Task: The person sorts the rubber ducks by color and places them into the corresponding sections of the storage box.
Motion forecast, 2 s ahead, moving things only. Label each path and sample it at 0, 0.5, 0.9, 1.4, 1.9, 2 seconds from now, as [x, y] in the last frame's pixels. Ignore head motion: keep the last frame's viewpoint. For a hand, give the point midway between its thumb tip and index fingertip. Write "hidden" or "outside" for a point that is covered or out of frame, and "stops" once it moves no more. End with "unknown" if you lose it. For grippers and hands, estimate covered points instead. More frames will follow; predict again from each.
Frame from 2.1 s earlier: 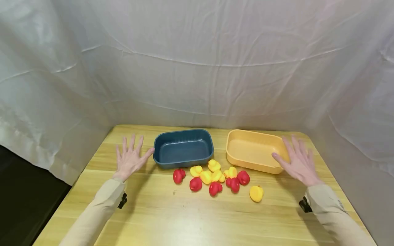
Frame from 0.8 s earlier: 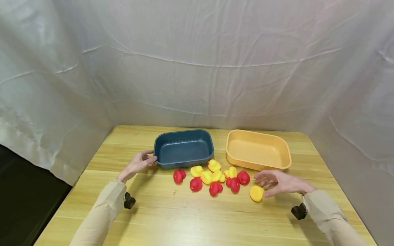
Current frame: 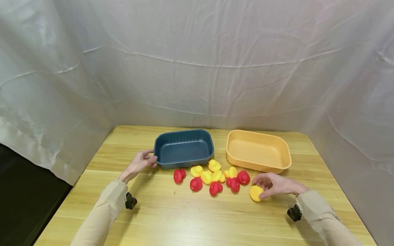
yellow rubber duck: [256, 193] [257, 193] [254, 185] [246, 171] [230, 153] [227, 149]
right hand: [257, 191] [257, 191] [254, 184] [247, 170] [230, 153] [228, 150]

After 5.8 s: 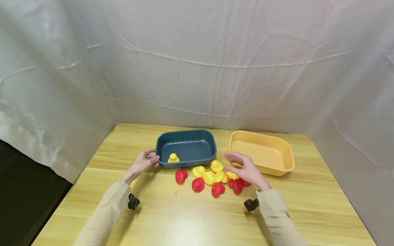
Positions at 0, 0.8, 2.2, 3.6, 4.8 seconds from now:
yellow rubber duck: [232, 175] [232, 175] [233, 174] [233, 169] [208, 150]
right hand: [226, 161] [236, 170] [235, 172] [234, 169] [209, 150]

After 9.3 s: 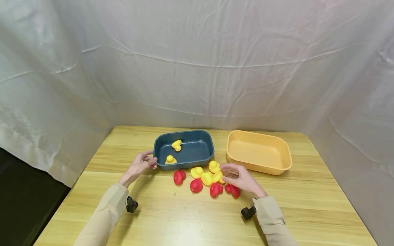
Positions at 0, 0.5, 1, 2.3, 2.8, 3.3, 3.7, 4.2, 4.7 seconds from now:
yellow rubber duck: [218, 177] [218, 177] [218, 177] [218, 178] [218, 176] [218, 171] [217, 168] [216, 163] [213, 157]
right hand: [222, 174] [222, 176] [222, 177] [220, 177] [220, 176] [221, 171] [220, 167] [219, 161] [216, 155]

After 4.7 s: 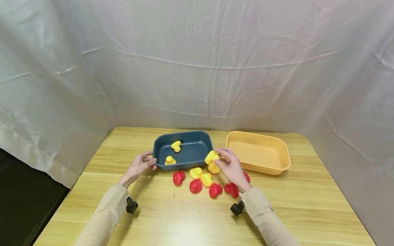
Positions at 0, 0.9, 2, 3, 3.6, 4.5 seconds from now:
yellow rubber duck: [212, 157] [198, 152] [187, 145] stops
right hand: [215, 155] [200, 150] [192, 148] [210, 157] [215, 167] [213, 169]

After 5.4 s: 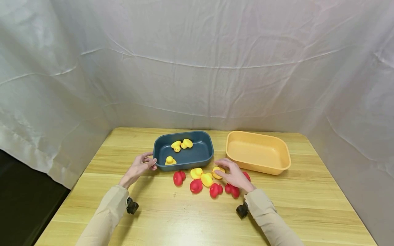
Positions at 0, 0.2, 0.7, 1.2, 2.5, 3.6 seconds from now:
yellow rubber duck: [218, 172] [218, 172] [218, 172] [218, 172] [216, 166] [207, 157]
right hand: [215, 168] [216, 168] [216, 169] [216, 170] [214, 164] [205, 155]

